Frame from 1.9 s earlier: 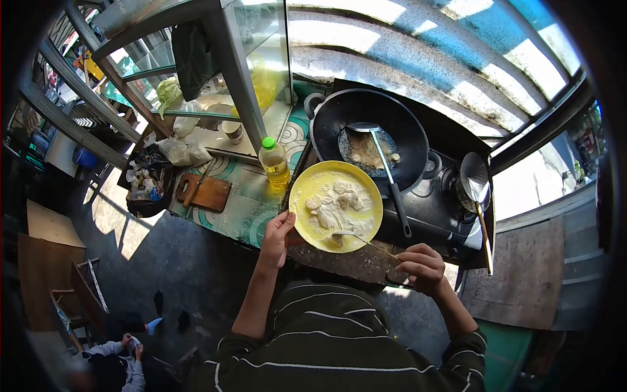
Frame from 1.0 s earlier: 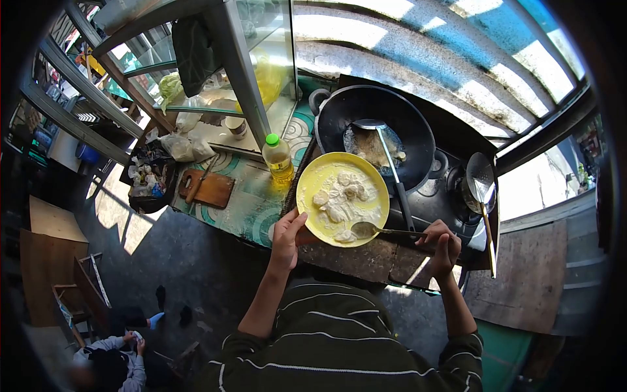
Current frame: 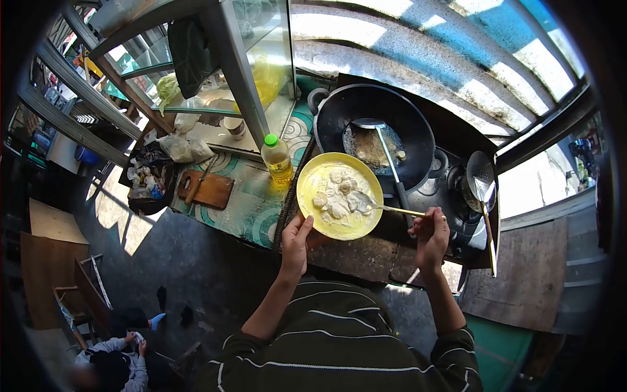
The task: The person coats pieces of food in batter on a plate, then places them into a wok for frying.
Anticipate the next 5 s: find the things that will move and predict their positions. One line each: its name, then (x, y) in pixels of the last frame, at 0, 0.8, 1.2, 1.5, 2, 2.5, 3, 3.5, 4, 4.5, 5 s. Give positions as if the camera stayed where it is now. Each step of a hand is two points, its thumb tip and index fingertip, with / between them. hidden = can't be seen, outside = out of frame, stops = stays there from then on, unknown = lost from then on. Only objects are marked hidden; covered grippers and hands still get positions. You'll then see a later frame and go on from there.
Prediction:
yellow plate: (339, 196) (311, 200) (310, 201) (311, 202) (314, 199) (331, 194) (332, 198) (348, 221) (340, 210) (341, 204) (341, 203)
metal spoon: (380, 207) (407, 138) (405, 135) (406, 132) (425, 124) (380, 177) (376, 220) (386, 234) (373, 226) (382, 226) (379, 225)
left hand: (311, 217)/(318, 207) (281, 221)/(290, 214) (281, 222)/(290, 215) (282, 224)/(290, 216) (283, 223)/(291, 215) (301, 218)/(307, 209) (300, 220)/(307, 212) (311, 229)/(319, 220) (302, 223)/(312, 219) (302, 218)/(312, 214) (303, 218)/(313, 212)
right hand: (439, 210)/(427, 215) (419, 148)/(417, 144) (415, 146)/(414, 142) (417, 145)/(415, 141) (453, 135)/(447, 132) (429, 183)/(422, 181) (391, 254)/(394, 245) (407, 224)/(408, 222) (434, 219)/(415, 228) (425, 264)/(419, 248) (418, 251)/(416, 241)

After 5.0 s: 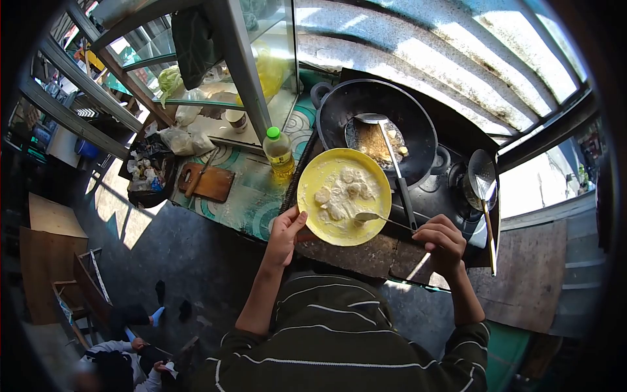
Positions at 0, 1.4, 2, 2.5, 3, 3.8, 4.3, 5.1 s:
yellow plate: (344, 197) (333, 197) (327, 200) (330, 202) stops
metal spoon: (383, 220) (427, 140) (411, 134) (412, 142) (418, 142) stops
left hand: (305, 211)/(315, 205) (300, 210)/(309, 204) (294, 216)/(303, 209) stops
right hand: (422, 246)/(419, 236) (469, 162)/(458, 159) (421, 148)/(421, 145) (424, 153)/(422, 151) (430, 152)/(427, 150) (428, 158)/(425, 156) stops

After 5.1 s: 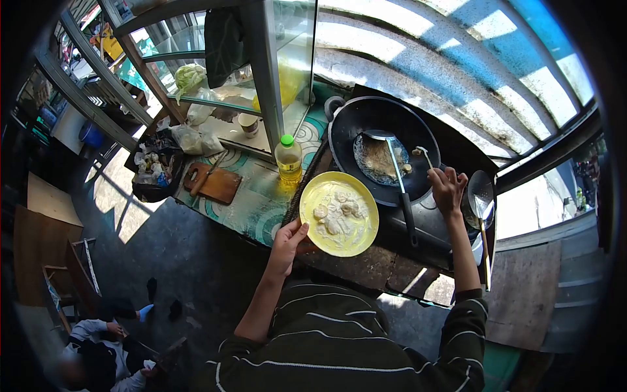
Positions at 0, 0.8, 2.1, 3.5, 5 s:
yellow plate: (339, 214) (346, 202) (306, 192) (341, 203) (357, 211)
metal spoon: (426, 157) (365, 200) (322, 191) (361, 206) (375, 227)
metal spatula with black handle: (401, 182) (401, 182) (432, 204) (411, 180) (415, 182)
left hand: (306, 223)/(315, 218) (312, 220)/(321, 215) (273, 214)/(282, 209) (304, 222)/(314, 218) (321, 222)/(330, 217)
right hand: (432, 177)/(432, 173) (424, 207)/(410, 205) (459, 251)/(463, 234) (405, 242)/(421, 220) (418, 264)/(409, 252)

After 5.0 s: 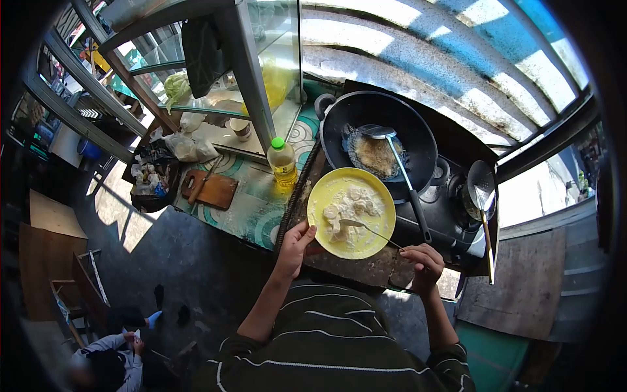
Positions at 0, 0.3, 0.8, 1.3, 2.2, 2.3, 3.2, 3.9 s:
metal spoon: (368, 229) (367, 238) (385, 231) (394, 234) (416, 234) (412, 241) (367, 244) (384, 240)
right hand: (413, 266)/(404, 253) (408, 279)/(401, 264) (428, 258)/(414, 257) (443, 262)/(430, 254) (469, 265)/(456, 254) (465, 262)/(451, 255) (425, 274)/(411, 265) (437, 277)/(426, 266)

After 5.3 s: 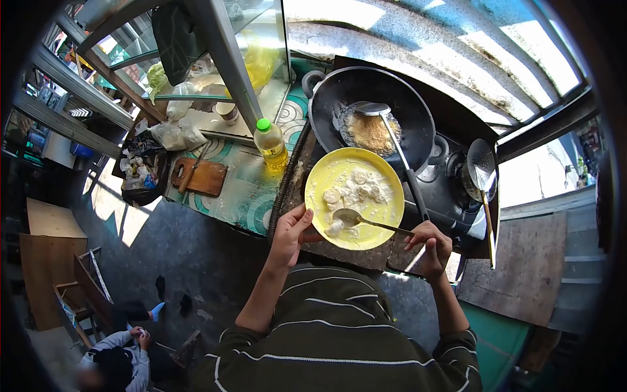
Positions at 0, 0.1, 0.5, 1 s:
right hand: (432, 241)/(414, 238) (436, 233)/(416, 238) (430, 218)/(412, 229) (426, 219)/(409, 229)

